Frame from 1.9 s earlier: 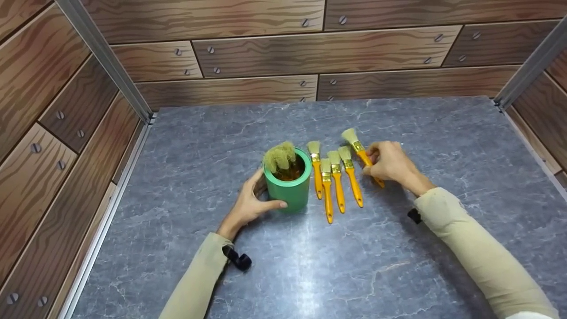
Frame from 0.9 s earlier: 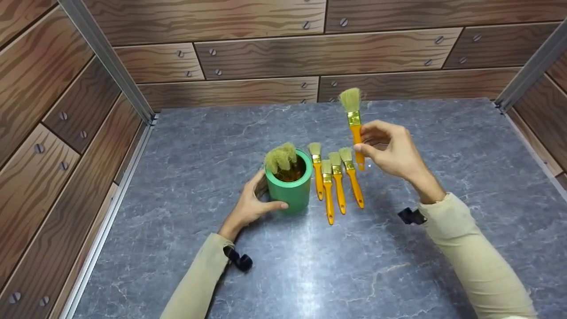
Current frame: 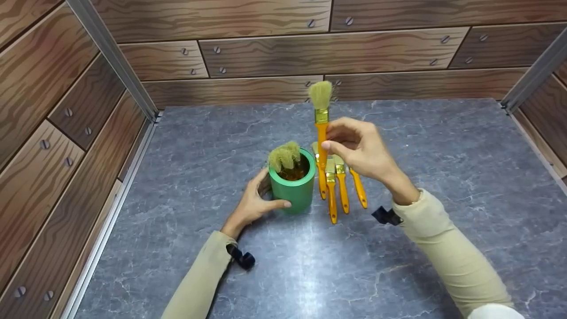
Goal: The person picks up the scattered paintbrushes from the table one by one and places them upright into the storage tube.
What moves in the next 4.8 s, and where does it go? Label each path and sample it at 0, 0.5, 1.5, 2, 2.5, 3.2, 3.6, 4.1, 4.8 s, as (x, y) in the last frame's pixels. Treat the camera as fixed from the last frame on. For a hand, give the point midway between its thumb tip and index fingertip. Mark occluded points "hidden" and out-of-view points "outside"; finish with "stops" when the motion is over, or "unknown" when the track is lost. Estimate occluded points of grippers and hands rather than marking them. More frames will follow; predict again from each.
orange-handled paintbrush: (322, 127) (301, 137) hidden hidden hidden hidden hidden hidden hidden
orange-handled paintbrush: (358, 183) (358, 183) (358, 183) (358, 183) (358, 183) (356, 177) (357, 176) (358, 174) (352, 145)
right hand: (329, 145) (310, 155) (317, 160) (336, 165) (351, 174) (362, 185) (362, 188) (363, 184) (359, 160)

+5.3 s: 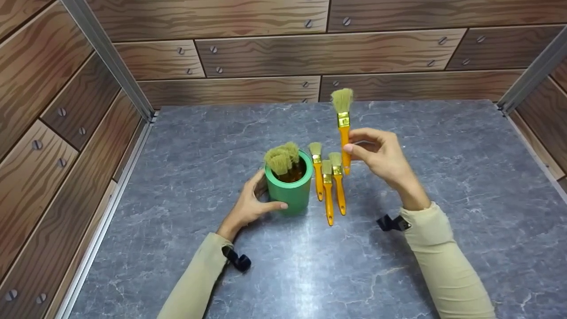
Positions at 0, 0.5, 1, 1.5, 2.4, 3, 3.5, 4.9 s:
orange-handled paintbrush: (345, 132) (332, 125) (321, 129) (305, 144) hidden hidden hidden hidden
right hand: (350, 148) (336, 143) (326, 150) (311, 162) (306, 167) (324, 168) (332, 177) (348, 192)

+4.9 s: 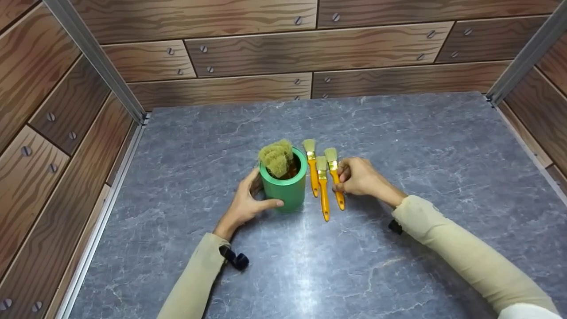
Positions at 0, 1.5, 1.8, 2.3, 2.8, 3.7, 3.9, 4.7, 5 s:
orange-handled paintbrush: (336, 179) (332, 156) (328, 147) (309, 143) (294, 137) hidden hidden hidden hidden
right hand: (343, 187) (340, 170) (336, 161) (323, 152) (313, 149) (299, 154) (303, 154) (323, 173) (327, 185)

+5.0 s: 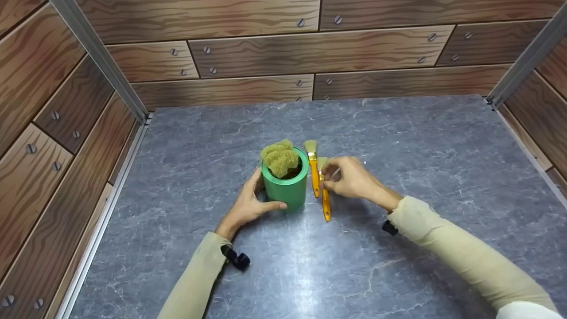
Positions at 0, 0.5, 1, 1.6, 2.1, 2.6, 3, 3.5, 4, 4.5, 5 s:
orange-handled paintbrush: (325, 191) (325, 189) (326, 187) (329, 179) (329, 154) (328, 142) (317, 136) (301, 139) hidden hidden hidden
right hand: (329, 186) (332, 196) (334, 196) (338, 187) (335, 168) (334, 158) (324, 152) (308, 154) (302, 157) (311, 150) (315, 153)

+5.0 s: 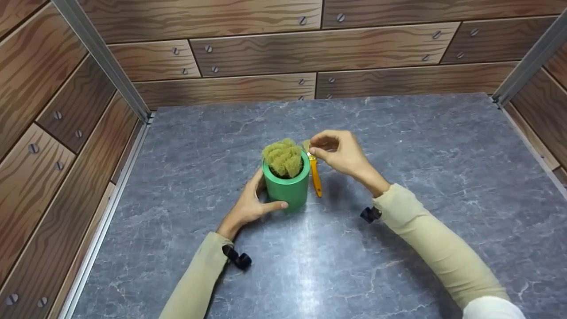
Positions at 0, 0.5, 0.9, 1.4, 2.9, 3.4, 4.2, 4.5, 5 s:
orange-handled paintbrush: (314, 168) (314, 168) (312, 170) (313, 170) (318, 131) (320, 124) (310, 121) (308, 124) (297, 138)
right hand: (317, 153) (319, 171) (321, 177) (321, 180) (323, 147) (321, 141) (316, 138) (313, 141) (309, 141)

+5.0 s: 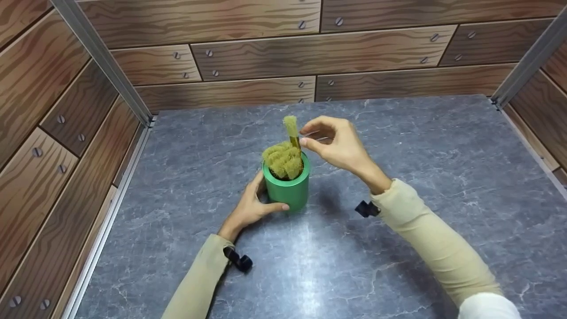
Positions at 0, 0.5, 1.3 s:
right hand: (309, 143) (304, 146) (308, 162)

